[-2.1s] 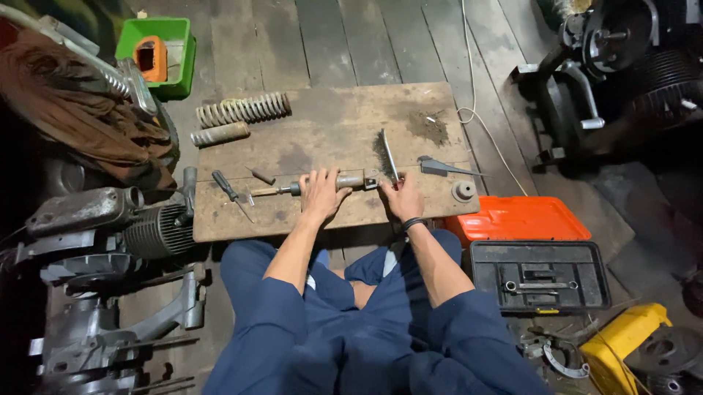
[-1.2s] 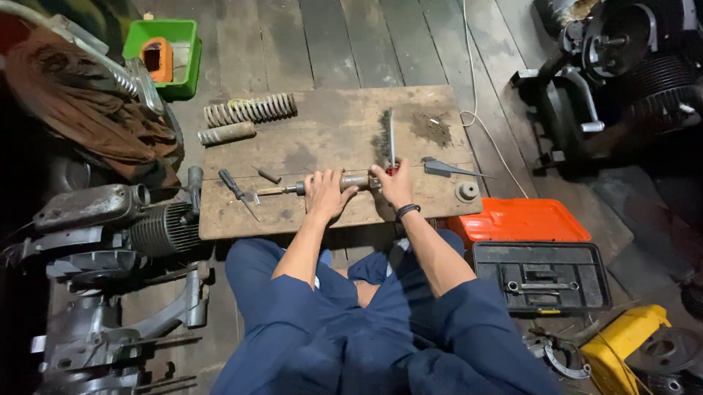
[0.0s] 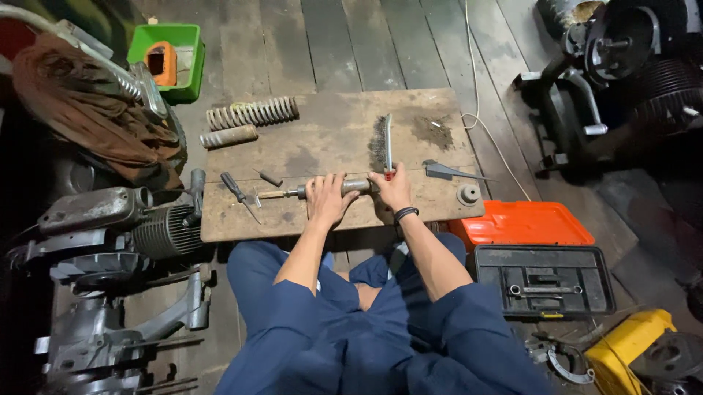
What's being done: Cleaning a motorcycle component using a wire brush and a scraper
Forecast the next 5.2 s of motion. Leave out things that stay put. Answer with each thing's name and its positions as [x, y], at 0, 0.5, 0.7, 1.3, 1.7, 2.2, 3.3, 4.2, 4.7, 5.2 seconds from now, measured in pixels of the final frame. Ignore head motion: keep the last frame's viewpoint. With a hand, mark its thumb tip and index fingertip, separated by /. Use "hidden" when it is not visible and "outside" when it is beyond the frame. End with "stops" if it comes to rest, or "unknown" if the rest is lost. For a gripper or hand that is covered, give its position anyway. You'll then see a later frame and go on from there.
wire brush with red handle: [388, 153] [384, 154] [385, 156] [383, 155] [383, 156] [381, 156] [382, 158] [391, 147] [373, 158] [412, 163]
left hand: [358, 193]/[344, 174] [357, 194]/[343, 174] [356, 194]/[342, 174] [357, 193]/[347, 176] [355, 200]/[343, 176] [335, 197]/[324, 181] [343, 203]/[329, 185] stops
right hand: [369, 174]/[387, 166] [369, 175]/[386, 168] [369, 174]/[385, 169] [368, 174]/[385, 169] [368, 176]/[384, 170] [368, 174]/[384, 169] [369, 177]/[384, 174] [378, 162]/[394, 166] [381, 168]/[393, 166] [421, 168]/[431, 166]

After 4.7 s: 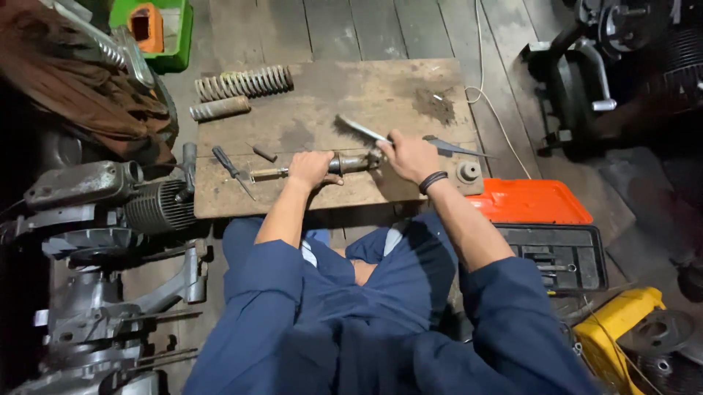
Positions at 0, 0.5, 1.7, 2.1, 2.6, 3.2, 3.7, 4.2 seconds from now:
wire brush with red handle: [372, 135] [414, 140] [383, 143] [415, 145] [392, 149] [396, 149] [378, 149] [377, 147]
right hand: [381, 145]/[393, 144] [423, 146]/[433, 144] [392, 147]/[404, 146] [425, 151]/[437, 149] [408, 148]/[401, 145] [408, 150]/[399, 146] [387, 154]/[376, 150] [389, 148]/[378, 144]

